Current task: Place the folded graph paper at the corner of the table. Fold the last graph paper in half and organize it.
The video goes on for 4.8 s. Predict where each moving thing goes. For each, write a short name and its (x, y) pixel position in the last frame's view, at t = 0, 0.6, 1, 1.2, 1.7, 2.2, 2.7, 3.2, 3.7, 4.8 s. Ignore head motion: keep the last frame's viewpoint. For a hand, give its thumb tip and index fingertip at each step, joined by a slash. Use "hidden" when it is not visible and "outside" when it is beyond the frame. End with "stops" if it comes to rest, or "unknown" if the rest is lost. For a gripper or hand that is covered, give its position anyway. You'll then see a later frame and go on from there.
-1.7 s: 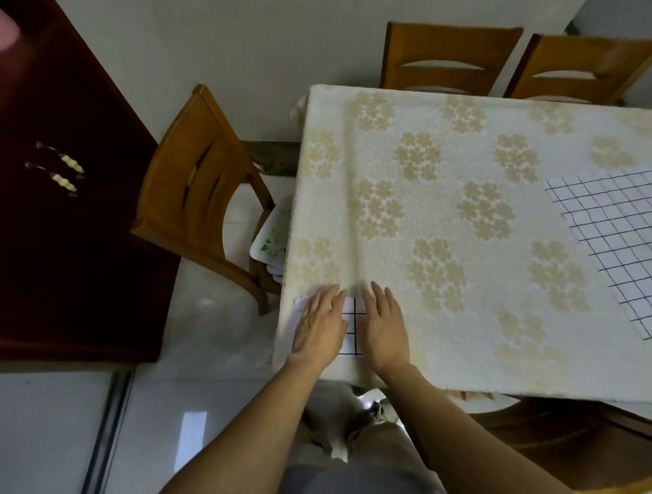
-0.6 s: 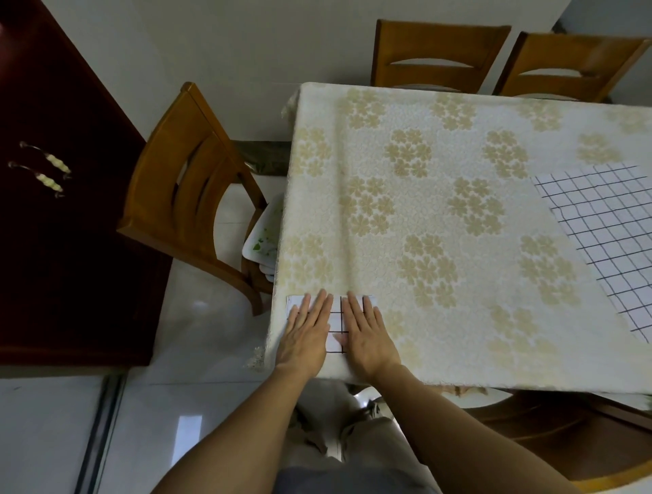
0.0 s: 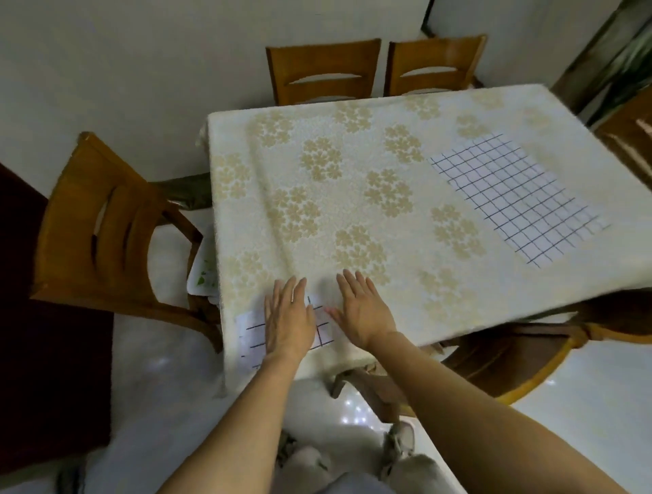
left hand: (309, 305)/(301, 277) (540, 295)/(525, 268) (594, 261)/(578, 245) (625, 238)/(608, 227) (649, 211)/(628, 204) outside/(640, 216) (630, 199)/(602, 195) (582, 217)/(561, 222) (577, 216)/(561, 224) (565, 219)/(534, 217)
right hand: (327, 302)/(341, 272) (574, 299)/(575, 269) (641, 269)/(635, 248) outside outside outside outside/(641, 178) (588, 189)/(565, 180) (553, 182)/(533, 170) (526, 182)/(511, 180)

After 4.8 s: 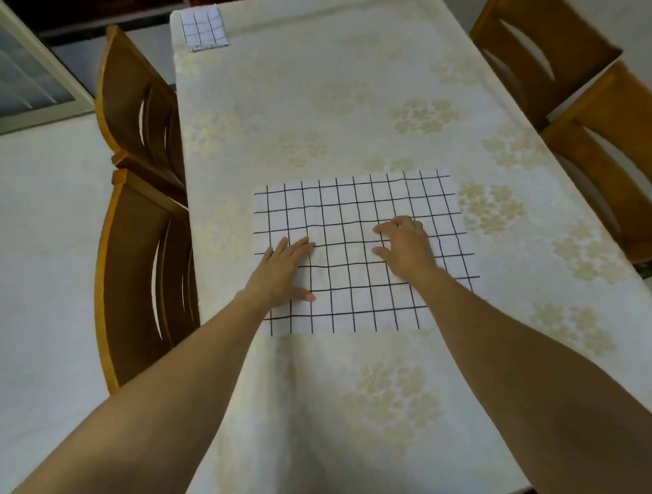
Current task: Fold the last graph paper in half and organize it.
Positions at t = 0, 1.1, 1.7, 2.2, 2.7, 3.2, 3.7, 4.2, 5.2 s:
white black-grid sheet: (359, 250) (360, 256) (354, 259) (336, 264) (335, 253) (336, 250) (316, 236) (291, 213) (283, 210)
left hand: (314, 296)/(310, 240) (356, 227)/(350, 226) (336, 232)/(319, 220) (335, 248)/(316, 235) (343, 245)/(320, 236) (304, 198)/(293, 203) (252, 199)/(248, 178) (239, 203)/(240, 188) (228, 197)/(222, 179)
right hand: (376, 248)/(378, 229) (377, 239)/(383, 237) (384, 215)/(394, 215) (354, 248)/(363, 234) (380, 217)/(349, 198) (369, 193)/(353, 218) (364, 207)/(350, 200) (338, 234)/(348, 223) (341, 233)/(345, 244)

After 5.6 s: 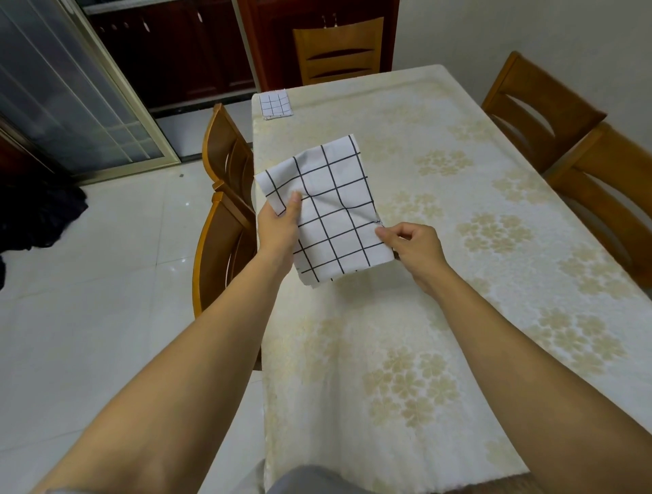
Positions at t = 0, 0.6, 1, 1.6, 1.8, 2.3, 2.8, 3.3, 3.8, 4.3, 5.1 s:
white black-grid sheet: (328, 212) (341, 219) (354, 229) (345, 248) (337, 249) (220, 239) (117, 186) (145, 113) (178, 59) (189, 46) (263, 56)
left hand: (297, 193)/(294, 187) (307, 199)/(304, 193) (320, 202)/(328, 205) (328, 218)/(325, 214) (314, 220)/(319, 219) (182, 199)/(179, 193) (85, 144)/(91, 126) (117, 83)/(115, 60) (160, 46)/(157, 17) (173, 20)/outside (262, 43)/(265, 47)
right hand: (375, 229)/(380, 241) (382, 216)/(376, 225) (378, 218)/(379, 214) (380, 221)/(378, 219) (368, 223)/(368, 224) (265, 207)/(286, 195) (133, 154)/(135, 146) (161, 90)/(170, 63) (196, 47)/(207, 23) (202, 30)/(230, 31) (266, 66)/(267, 68)

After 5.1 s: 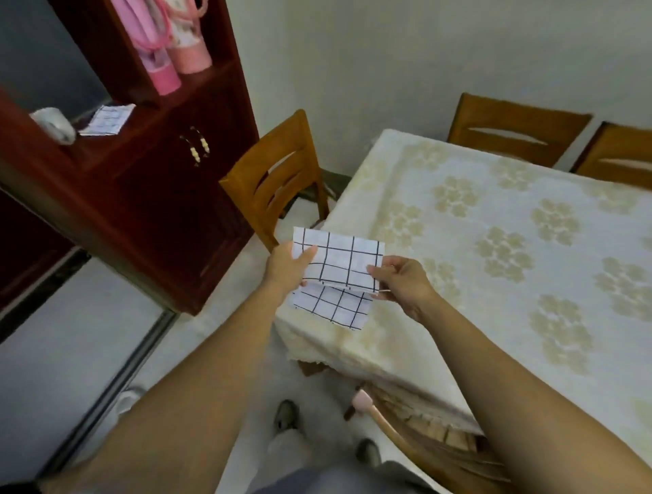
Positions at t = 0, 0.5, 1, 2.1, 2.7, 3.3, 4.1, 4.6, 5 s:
white black-grid sheet: (337, 261) (336, 293) (330, 290) (330, 293) (324, 290) (323, 288) (327, 291) stops
left hand: (313, 245)/(312, 245) (316, 290)/(315, 277) (326, 284)/(327, 259) (303, 270)/(302, 261) (332, 324)/(335, 329) (328, 313)/(317, 327) (310, 275)/(307, 256) (325, 297)/(338, 269) (317, 274)/(313, 256)
right hand: (368, 272)/(380, 275) (360, 306)/(370, 300) (342, 294)/(357, 275) (362, 291)/(378, 292) (337, 266)/(337, 277) (352, 264)/(358, 263) (354, 288)/(374, 277) (333, 299)/(346, 278) (364, 294)/(383, 287)

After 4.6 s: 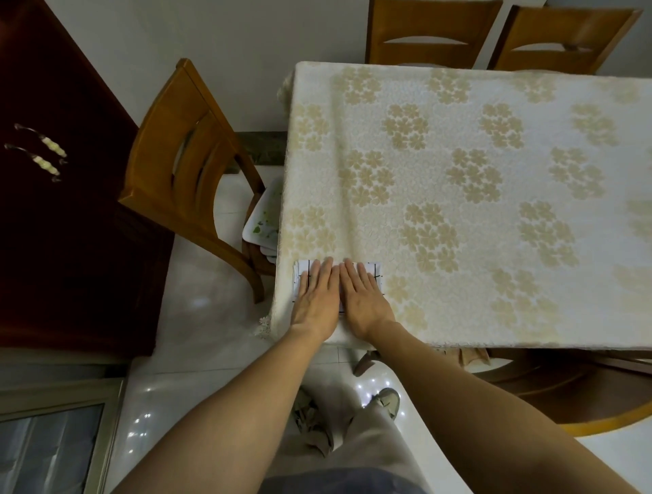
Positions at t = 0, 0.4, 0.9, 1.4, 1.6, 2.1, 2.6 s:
left hand: (330, 294)/(333, 257) (313, 274)/(297, 253) (340, 287)/(306, 251) (346, 318)/(327, 263) (345, 318)/(327, 263) (337, 288)/(305, 264) (333, 294)/(336, 256)
right hand: (341, 293)/(344, 263) (375, 275)/(388, 258) (367, 266)/(373, 248) (341, 268)/(338, 266) (342, 270)/(337, 268) (377, 271)/(380, 260) (344, 291)/(345, 264)

